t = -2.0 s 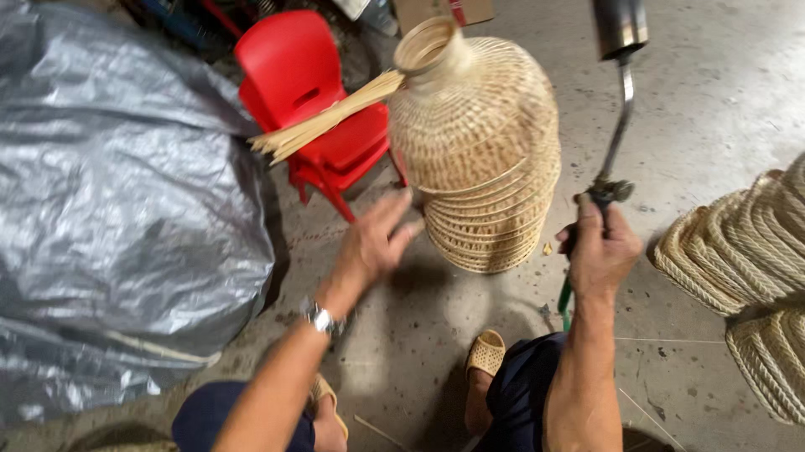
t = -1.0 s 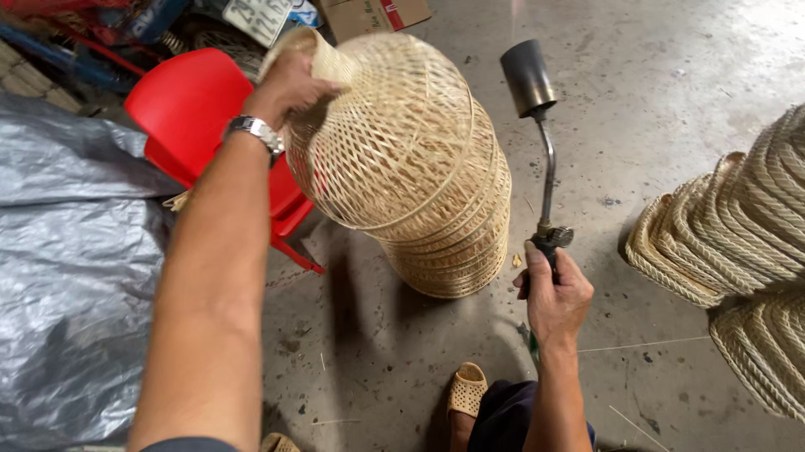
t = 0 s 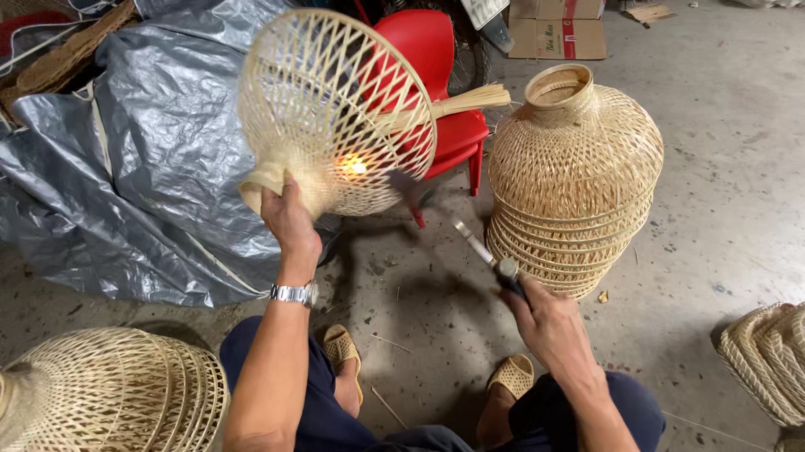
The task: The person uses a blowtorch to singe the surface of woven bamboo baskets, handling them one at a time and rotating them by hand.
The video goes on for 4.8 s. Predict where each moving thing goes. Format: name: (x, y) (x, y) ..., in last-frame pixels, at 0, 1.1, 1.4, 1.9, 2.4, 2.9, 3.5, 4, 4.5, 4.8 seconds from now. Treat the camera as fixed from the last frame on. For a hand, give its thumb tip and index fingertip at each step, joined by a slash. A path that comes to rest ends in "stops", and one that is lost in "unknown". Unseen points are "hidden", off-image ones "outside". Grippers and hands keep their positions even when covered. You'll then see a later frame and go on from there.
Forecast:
woven bamboo basket: (335, 119) (371, 182) (378, 186) (392, 181) (395, 178) (397, 184) (397, 174) (392, 175) (386, 174) (387, 166)
gas blowtorch: (468, 236) (509, 253) (502, 256) (507, 257) (489, 267) (510, 252) (522, 254) (519, 253) stops
left hand: (288, 177)/(284, 163) (322, 205)/(329, 194) (327, 206)/(336, 197) (346, 204)/(351, 193) (356, 201)/(357, 187) (347, 202)/(353, 190) (334, 199)/(344, 188) (338, 202)/(345, 191) (341, 198)/(345, 187) (339, 194)/(337, 182)
right hand: (507, 293)/(511, 286) (528, 297)/(540, 298) (520, 302)/(536, 304) (531, 304)/(544, 307) (524, 319)/(537, 310) (528, 303)/(543, 305) (542, 304)/(552, 301) (538, 300)/(555, 312) (534, 303)/(547, 309) (540, 301)/(552, 302)

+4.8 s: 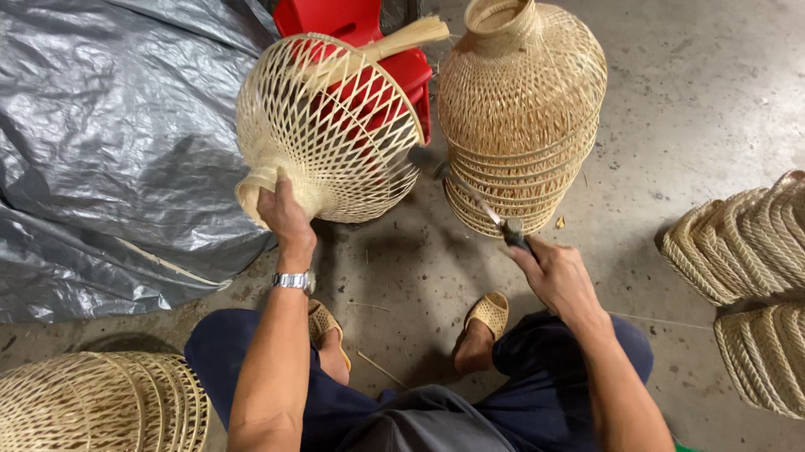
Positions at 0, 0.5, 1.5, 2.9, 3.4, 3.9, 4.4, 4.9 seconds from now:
woven bamboo basket: (327, 132) (321, 129) (329, 140) (341, 163) (331, 174) (332, 180) (335, 173) (334, 157)
gas blowtorch: (478, 201) (453, 241) (472, 207) (450, 238) (463, 224) (456, 227) (447, 232) (474, 199)
left hand: (280, 172)/(276, 159) (255, 173)/(256, 165) (274, 165)/(282, 153) (321, 190)/(317, 176) (309, 200)/(304, 190) (322, 208)/(315, 194) (328, 208)/(328, 195) (342, 218)/(340, 223)
right hand: (509, 248)/(521, 247) (496, 284)/(503, 273) (495, 263)/(505, 259) (489, 281)/(498, 266) (495, 268)/(504, 261) (495, 269)/(503, 260) (488, 273)/(496, 260) (503, 245)/(518, 246)

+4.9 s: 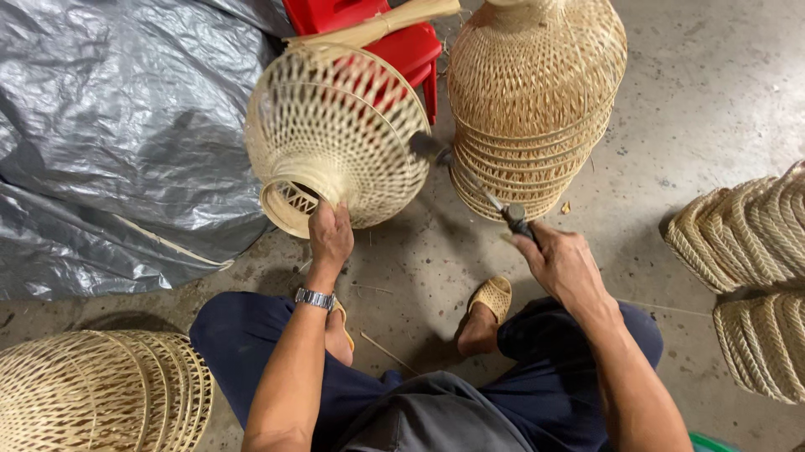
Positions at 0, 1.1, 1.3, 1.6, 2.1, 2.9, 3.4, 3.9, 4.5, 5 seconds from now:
woven bamboo basket: (336, 141) (347, 145) (344, 148) (345, 154) (352, 164) (344, 166) (334, 154) (304, 153) (304, 168) (382, 224)
gas blowtorch: (482, 188) (497, 164) (498, 164) (480, 167) (495, 138) (538, 160) (523, 184) (539, 199) (558, 179) (480, 104)
left hand: (343, 204)/(340, 210) (328, 224)/(333, 218) (320, 227)/(329, 217) (327, 234)/(329, 230) (326, 240)/(335, 225) (283, 215)/(276, 212) (280, 202)/(279, 192) (260, 213)/(273, 197) (239, 213)/(255, 197) (317, 229)/(340, 218)
right hand: (511, 236)/(525, 238) (540, 206)/(553, 213) (540, 207)/(552, 207) (530, 206)/(543, 202) (530, 173)/(558, 176) (590, 200)/(599, 188) (572, 221)/(582, 214) (585, 236)/(596, 242) (602, 212)/(621, 240) (523, 152)/(531, 153)

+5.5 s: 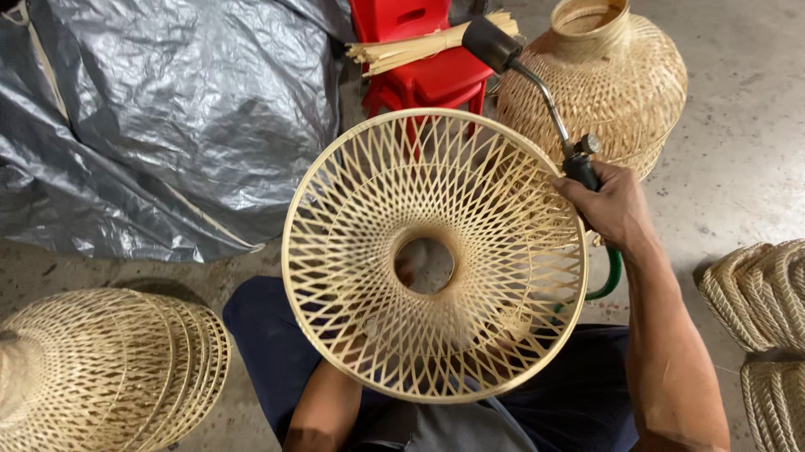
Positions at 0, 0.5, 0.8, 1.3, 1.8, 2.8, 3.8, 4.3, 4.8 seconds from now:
woven bamboo basket: (434, 255) (452, 239) (439, 227) (410, 206) (385, 191) (359, 155) (382, 118) (410, 95) (443, 83)
gas blowtorch: (553, 113) (554, 120) (537, 130) (485, 169) (497, 176) (488, 168) (445, 191) (434, 201) (425, 176)
left hand: (369, 246)/(397, 239) (312, 248)/(340, 234) (330, 241)/(336, 218) (319, 234)/(311, 202) (311, 230)/(285, 192) (296, 207)/(263, 172) (258, 133)/(244, 103) (237, 110)/(208, 81) (236, 123)/(202, 86)
right hand: (553, 181)/(570, 198) (564, 182)/(578, 196) (561, 191)/(573, 188) (511, 217)/(526, 216) (519, 218)/(536, 218) (513, 212)/(536, 213) (479, 229)/(486, 230) (479, 242)/(476, 230) (472, 244)/(460, 226)

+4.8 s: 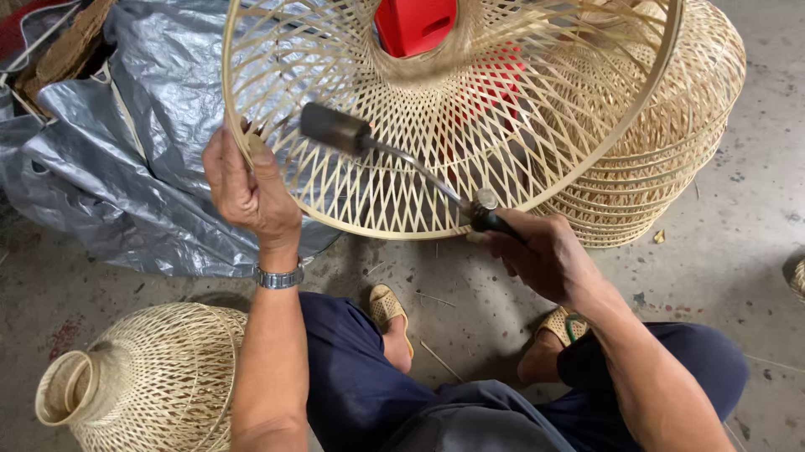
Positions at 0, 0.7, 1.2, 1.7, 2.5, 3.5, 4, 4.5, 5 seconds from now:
woven bamboo basket: (443, 88) (404, 112) (393, 124) (380, 123) (381, 122) (379, 120) (378, 130) (376, 146) (397, 151)
gas blowtorch: (434, 178) (441, 132) (425, 151) (444, 144) (421, 147) (494, 163) (522, 143) (499, 148) (442, 123)
left hand: (260, 148)/(230, 120) (268, 134)/(248, 103) (263, 123)/(244, 94) (268, 132)/(243, 105) (282, 144)/(256, 118) (266, 142)/(246, 116) (275, 156)/(257, 133) (287, 168)/(268, 149) (294, 175)/(280, 156)
right hand: (484, 241)/(473, 224) (471, 194)/(478, 192) (458, 205)/(472, 205) (472, 196)/(489, 194) (456, 198)/(479, 198) (523, 215)/(544, 220) (533, 208)/(548, 212) (509, 211)/(530, 211) (460, 190)/(461, 172)

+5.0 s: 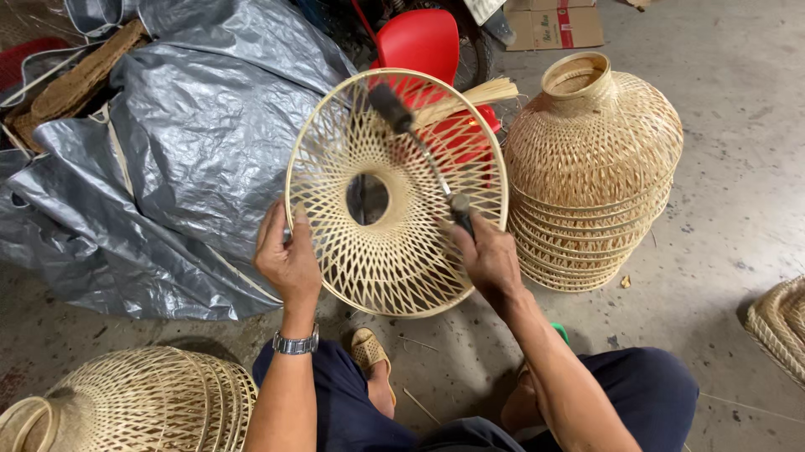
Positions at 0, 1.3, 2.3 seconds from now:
woven bamboo basket: (395, 193) (397, 163) (385, 166)
gas blowtorch: (435, 169) (431, 190) (473, 234)
left hand: (300, 213)/(287, 195) (276, 196)/(262, 173) (277, 195)/(262, 174)
right hand: (452, 228)/(451, 212) (467, 240)/(477, 233) (503, 268)/(517, 262)

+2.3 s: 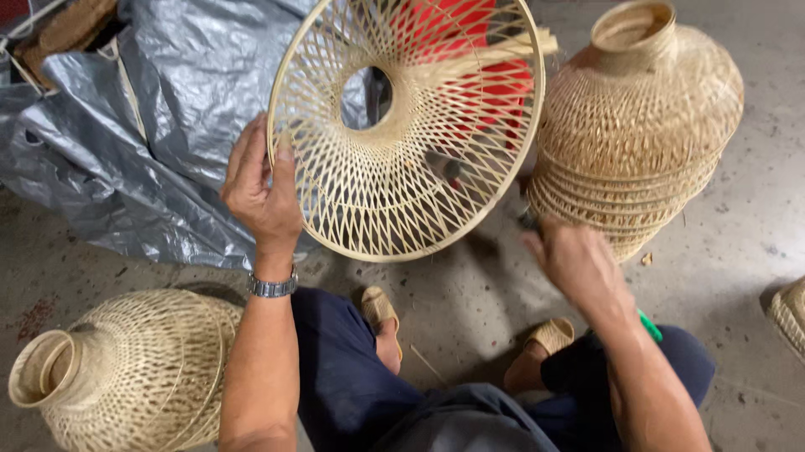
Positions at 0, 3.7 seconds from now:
woven bamboo basket: (402, 116) (109, 365)
left hand: (282, 143)/(265, 118) (83, 347)/(58, 351)

